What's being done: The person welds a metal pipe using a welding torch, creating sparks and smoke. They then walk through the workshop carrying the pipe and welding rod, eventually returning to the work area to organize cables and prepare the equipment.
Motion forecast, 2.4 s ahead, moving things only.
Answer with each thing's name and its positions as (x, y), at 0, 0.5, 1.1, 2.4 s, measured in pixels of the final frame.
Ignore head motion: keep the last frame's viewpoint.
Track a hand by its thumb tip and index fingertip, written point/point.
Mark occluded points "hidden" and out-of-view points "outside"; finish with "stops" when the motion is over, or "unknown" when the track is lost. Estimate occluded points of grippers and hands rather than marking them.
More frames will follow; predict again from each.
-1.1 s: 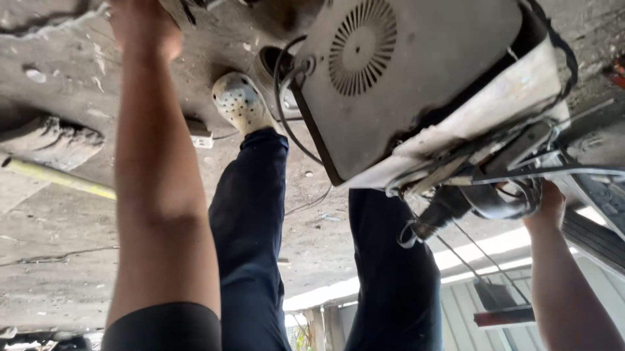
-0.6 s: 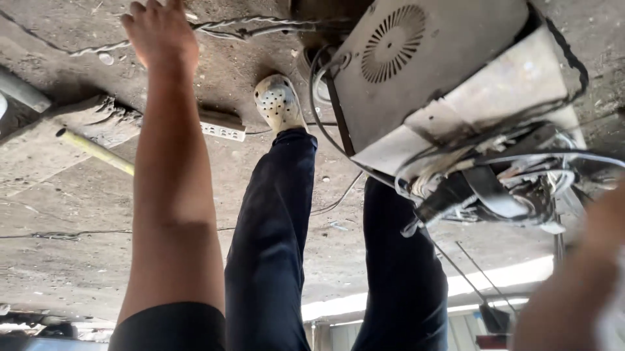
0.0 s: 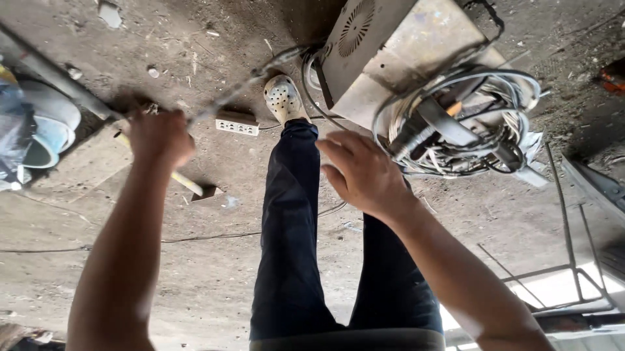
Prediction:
twisted dark power cable: (220, 100) (397, 172) (416, 175) hidden
coiled bundle of welding cables: (461, 125) (461, 125) (461, 125) (350, 48)
left hand: (183, 140)/(174, 129) (410, 196)/(399, 198) (422, 168)/(408, 171) (411, 191)/(415, 193)
right hand: (322, 168)/(321, 143) (493, 240)/(442, 206) (495, 185)/(493, 186) (444, 138)/(454, 145)

